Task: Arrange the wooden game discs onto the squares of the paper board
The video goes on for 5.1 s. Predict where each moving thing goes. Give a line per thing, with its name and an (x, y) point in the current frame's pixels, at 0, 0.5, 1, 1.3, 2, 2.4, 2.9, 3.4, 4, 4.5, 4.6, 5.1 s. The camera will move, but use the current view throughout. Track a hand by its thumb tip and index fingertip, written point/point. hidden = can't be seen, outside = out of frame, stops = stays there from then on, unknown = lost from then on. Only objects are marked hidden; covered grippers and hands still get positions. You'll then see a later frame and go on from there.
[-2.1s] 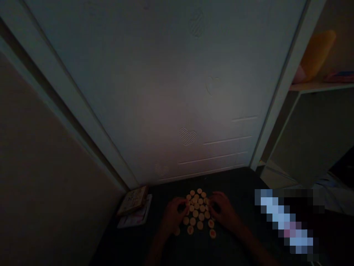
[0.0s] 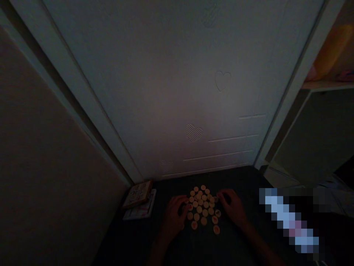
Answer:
left hand: (188, 206)/(189, 201) (200, 201)/(202, 197) (201, 199)/(202, 193) (202, 205)/(205, 197) (202, 236)/(205, 234) (204, 237)/(206, 231) (180, 243)/(179, 226) (181, 241)/(178, 223) (181, 240)/(178, 224) (205, 252)/(197, 218) (207, 242)/(197, 210) (191, 194)/(191, 186)
right hand: (221, 195)/(219, 193) (223, 193)/(221, 193) (224, 191)/(221, 193) (225, 191)/(222, 193) (225, 191)/(222, 193) (225, 191)/(222, 194) (215, 203)/(214, 199) (214, 204)/(213, 198) (231, 222)/(229, 216) (225, 208)/(223, 192) (221, 202)/(218, 190) (215, 187)/(208, 185)

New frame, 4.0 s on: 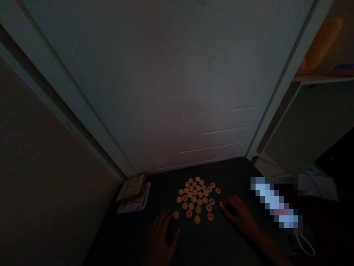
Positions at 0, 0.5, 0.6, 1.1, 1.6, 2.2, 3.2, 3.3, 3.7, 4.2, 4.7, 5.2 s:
wooden disc with red character: (210, 216) (210, 216) (210, 216) (210, 216) (210, 216) (210, 216) (202, 210) (202, 209) (201, 209) (201, 209) (210, 208) (211, 207)
left hand: (175, 229)/(173, 214) (199, 237)/(191, 208) (201, 228)/(191, 200) (185, 185)/(185, 178) (184, 172)/(194, 181) (179, 173)/(192, 184) (194, 219)/(189, 190) (195, 219)/(189, 189) (194, 219)/(190, 188) (199, 222)/(199, 186) (207, 219)/(205, 184) (212, 218)/(210, 185)
right hand: (224, 209)/(221, 204) (218, 197)/(216, 182) (214, 191)/(211, 180) (208, 178)/(202, 177) (204, 172)/(197, 182) (204, 173)/(197, 184) (204, 222)/(201, 187) (203, 221)/(200, 187) (203, 221)/(198, 189) (205, 205)/(202, 186) (214, 201)/(211, 185) (223, 210)/(219, 196)

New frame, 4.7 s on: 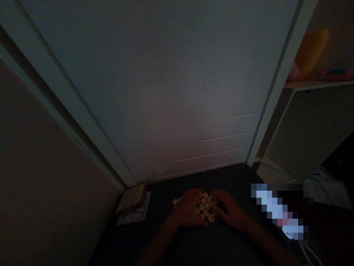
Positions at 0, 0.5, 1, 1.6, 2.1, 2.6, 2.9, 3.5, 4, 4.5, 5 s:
wooden disc with black character: hidden (221, 211) (223, 212) (223, 211) (222, 211) (222, 202) (225, 199) (226, 198) (227, 201) (225, 198) (228, 201)
left hand: (208, 230)/(205, 192) (213, 229)/(210, 193) (174, 221)/(171, 202) (182, 228)/(174, 199) (173, 239)/(172, 223) (172, 236)/(172, 222) stops
right hand: (215, 210)/(212, 194) (225, 220)/(220, 205) (225, 217)/(221, 209) (225, 217)/(221, 208) (225, 217)/(220, 209) (225, 209)/(220, 203) (229, 200)/(224, 198) (228, 201)/(226, 195) stops

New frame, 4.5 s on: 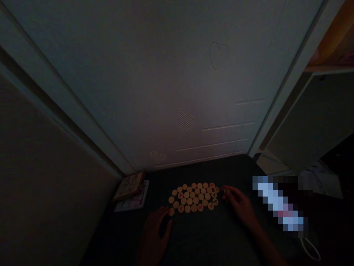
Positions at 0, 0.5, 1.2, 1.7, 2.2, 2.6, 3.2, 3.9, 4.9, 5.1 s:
wooden disc with black character: (224, 189) (227, 192) (223, 194) (221, 200) stops
left hand: (169, 222)/(169, 211) (169, 222)/(170, 211) (169, 222)/(170, 211) (169, 222)/(170, 211) (170, 221)/(170, 210) (171, 215)/(170, 207) (168, 215)/(170, 209) stops
right hand: (227, 192)/(224, 188) (227, 194)/(226, 187) (223, 197)/(221, 194) (222, 199)/(221, 199) (224, 197)/(223, 197) stops

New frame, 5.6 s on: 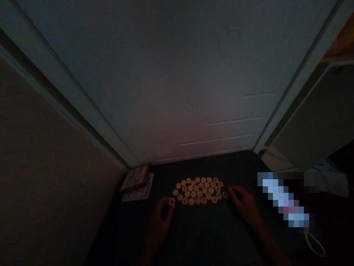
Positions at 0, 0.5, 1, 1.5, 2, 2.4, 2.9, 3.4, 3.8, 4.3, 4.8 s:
wooden disc with black character: (171, 202) (176, 204) (175, 205) (178, 205) (181, 207) stops
wooden disc with red character: (180, 197) (180, 197) (180, 197) (180, 197) (180, 197) (177, 198) (176, 200) (173, 200) (171, 200) stops
left hand: (173, 205)/(170, 200) (175, 208)/(175, 202) (175, 209)/(175, 204) (176, 210)/(177, 204) (175, 210)/(177, 201) (171, 210)/(178, 199) (174, 207)/(178, 200) (174, 206)/(176, 201) (169, 206)/(174, 199) stops
right hand: (230, 190)/(228, 189) (230, 190)/(228, 190) (229, 190)/(228, 189) (229, 190)/(228, 190) (230, 190)/(228, 189) (230, 190)/(228, 190) (230, 190)/(228, 190) (230, 190)/(228, 190) (230, 191)/(228, 190) (223, 202)/(220, 201) (213, 205)/(208, 201)

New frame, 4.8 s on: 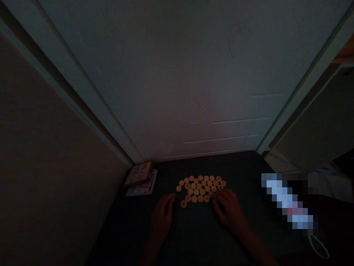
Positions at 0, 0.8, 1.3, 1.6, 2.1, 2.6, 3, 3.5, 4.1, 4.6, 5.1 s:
round wooden disc: (212, 178) (212, 178) (212, 178) (212, 178) (212, 178) (212, 178) (212, 178) (211, 175) (233, 174) stops
right hand: (216, 203)/(211, 199) (217, 203)/(212, 196) (218, 201)/(213, 195) (217, 202)/(212, 196) (217, 203)/(211, 195) (213, 179)/(211, 178) (213, 179)/(210, 179) (212, 177)/(208, 172) (234, 174)/(231, 171) (237, 175)/(235, 172) (235, 175)/(234, 171)

